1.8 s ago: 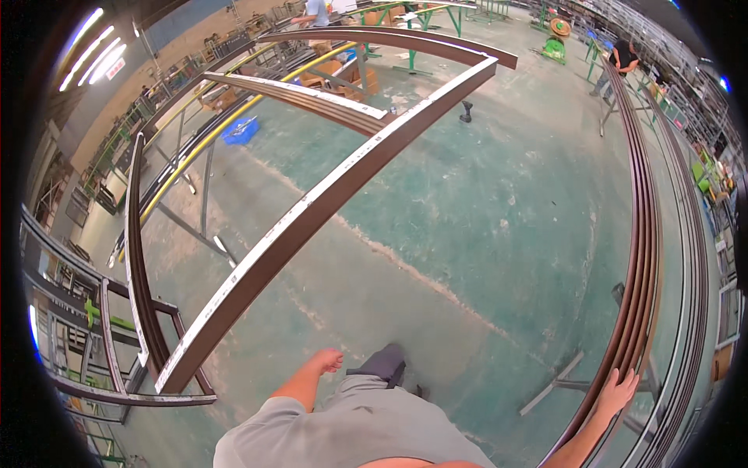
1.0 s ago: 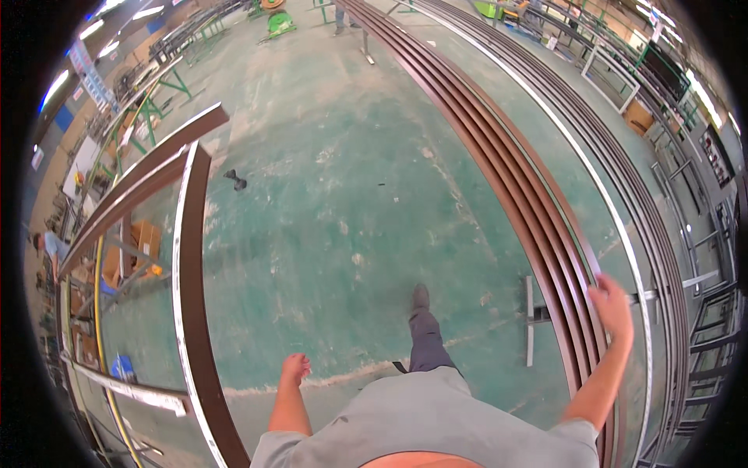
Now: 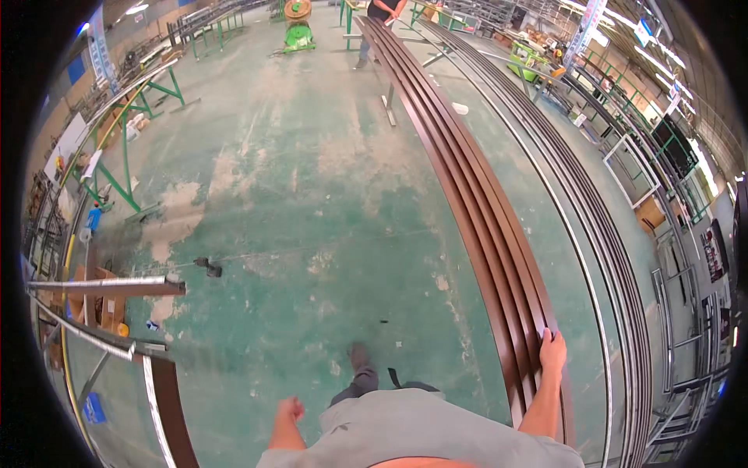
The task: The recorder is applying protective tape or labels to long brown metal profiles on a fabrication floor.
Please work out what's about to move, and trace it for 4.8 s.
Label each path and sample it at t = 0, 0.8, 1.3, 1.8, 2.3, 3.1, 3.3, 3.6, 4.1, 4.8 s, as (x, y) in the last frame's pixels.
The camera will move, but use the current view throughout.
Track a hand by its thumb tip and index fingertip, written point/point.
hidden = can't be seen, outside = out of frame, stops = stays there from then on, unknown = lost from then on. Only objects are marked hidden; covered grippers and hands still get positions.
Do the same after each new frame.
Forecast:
pair of long brown metal profiles: (480, 240) (480, 240) (480, 240) (377, 51) (376, 45) (380, 50) (382, 53) (383, 51) (381, 57) (376, 57)
left hand: (294, 397)/(296, 401) (263, 291)/(265, 294) (266, 218)/(266, 221) (242, 139)/(243, 142) (263, 147)/(265, 152) (255, 124)/(255, 127) (255, 124)/(255, 128) (256, 122)/(257, 126) (250, 125)/(250, 129) (252, 118)/(253, 123)
right hand: (548, 328)/(558, 329) (441, 130)/(456, 128) (387, 91)/(399, 88) (383, 75)/(394, 75) (381, 56)/(390, 56) (381, 71)/(391, 70) (389, 77)/(398, 76) (388, 77)/(396, 75) (378, 74)/(386, 66) (367, 67)/(377, 60)

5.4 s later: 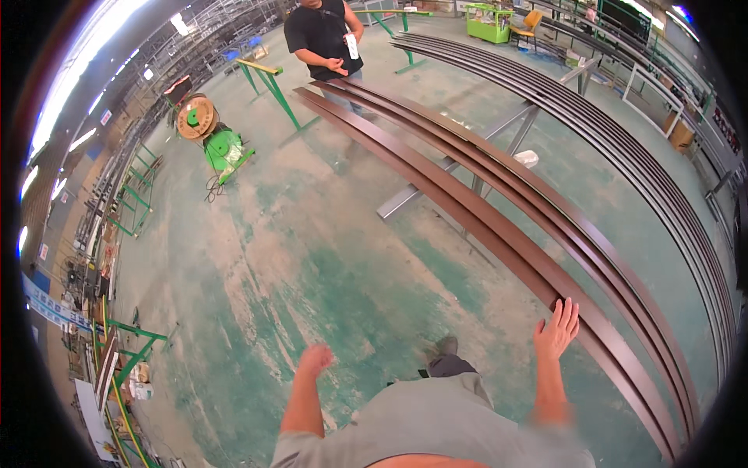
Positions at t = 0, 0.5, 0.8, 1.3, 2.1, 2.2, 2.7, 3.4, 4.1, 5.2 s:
white printed protective tape strip: (352, 46) (352, 46) (352, 46) (352, 46) (360, 51) (358, 52) (370, 67) (415, 88) (684, 252) hidden
pair of long brown metal profiles: (532, 269) (523, 258) (501, 244) (458, 232) (441, 217) (440, 216) (445, 215) hidden hidden hidden
left hand: (323, 346)/(326, 347) (345, 206)/(346, 207) (372, 140)/(373, 140) (358, 83)/(344, 73) (356, 68)/(355, 67) (354, 64)/(354, 66) (375, 77)/(374, 81) (420, 107)/(416, 108) (692, 284)/(689, 279) unknown
right hand: (548, 322)/(563, 301) (555, 321)/(567, 300) (558, 321)/(566, 304) (566, 328)/(571, 311) (571, 312)/(569, 302) (572, 310)/(570, 302) (573, 305)/(574, 293) (560, 415)/(564, 418) (518, 455)/(512, 456) unknown

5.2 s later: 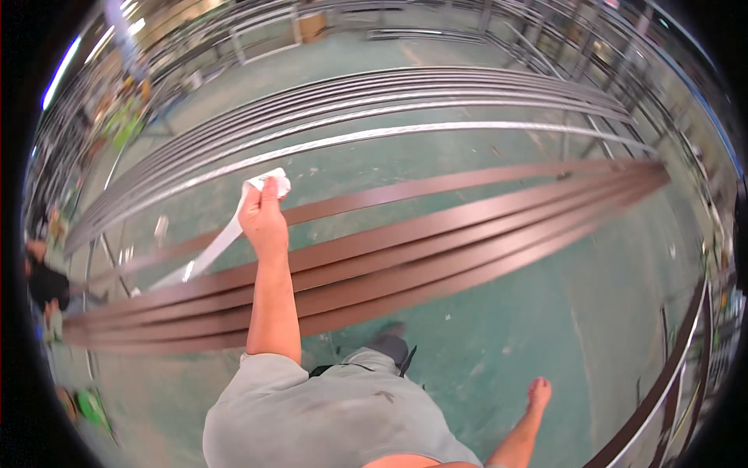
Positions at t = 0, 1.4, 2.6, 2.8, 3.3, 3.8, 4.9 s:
white printed protective tape strip: (222, 240) (613, 121) (671, 159) (669, 157) (666, 147) (681, 158) (657, 170)
left hand: (271, 181)/(278, 181) (619, 124)/(618, 126) (677, 164)/(676, 165) (672, 159)/(672, 162) (671, 150)/(671, 151) (678, 160)/(678, 160) (676, 171)/(675, 173)
right hand: (538, 381)/(536, 381) (616, 321)/(613, 323) (674, 167)/(672, 167) (673, 161)/(670, 161) (676, 148)/(670, 147) (677, 157)/(678, 161) (680, 153)/(679, 153)

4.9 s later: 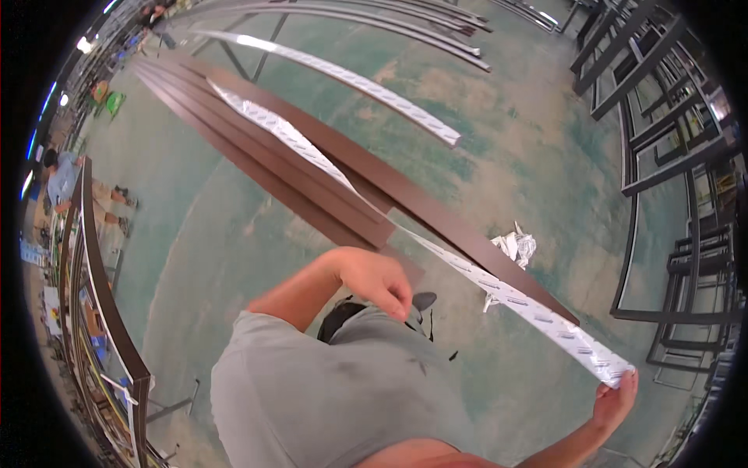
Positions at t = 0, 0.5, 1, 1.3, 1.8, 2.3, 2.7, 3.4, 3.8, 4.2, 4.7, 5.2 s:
white printed protective tape strip: (450, 260) (525, 330) (516, 348) (553, 364) (503, 326) (532, 279) (536, 277) (526, 277) (523, 275) (512, 249) (484, 255) (333, 378)
left hand: (398, 316)/(400, 317) (507, 334)/(503, 302) (521, 357)/(517, 332) (449, 294)/(445, 284) (380, 206)/(378, 206) (445, 189)/(440, 188) (453, 185)/(448, 183) (439, 182)/(436, 180) (437, 181)/(432, 180) (429, 174)/(425, 172) (445, 206)/(439, 203) (108, 388)/(101, 381)
right hand: (630, 376)/(627, 372) (636, 415)/(633, 412) (654, 447)/(660, 438) (659, 439)/(664, 431) (583, 390)/(579, 391) (595, 337)/(591, 341) (587, 333)/(585, 338) (579, 334)/(575, 339) (580, 335)/(577, 338) (598, 325)/(595, 324) (606, 333)/(603, 338) (613, 272)/(611, 273)

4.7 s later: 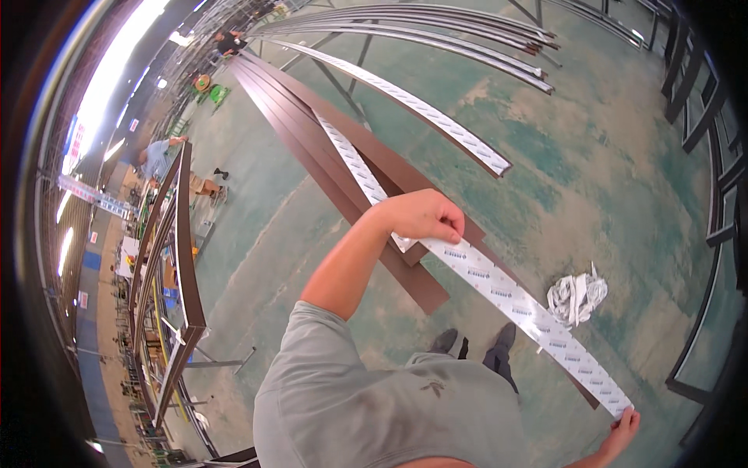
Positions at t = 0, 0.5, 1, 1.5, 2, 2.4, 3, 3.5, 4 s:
white printed protective tape strip: (508, 295) (285, 342) (231, 387) (251, 335) (260, 308) (285, 228) (366, 195) (387, 173) (427, 169)
left hand: (455, 239)/(453, 236) (156, 302)/(154, 298) (130, 419)/(130, 419) (186, 365)/(185, 365) (187, 300)/(185, 302) (203, 219)/(200, 220) (266, 154)/(264, 155) (312, 119)/(310, 119) (358, 106)/(356, 104)
right hand: (631, 410)/(626, 415) (639, 344)/(637, 344) (380, 301)/(384, 297) (373, 277)/(377, 275) (404, 299)/(412, 300) (443, 253)/(449, 255) (470, 230)/(472, 235) (489, 243)/(493, 252) (513, 246)/(511, 251)

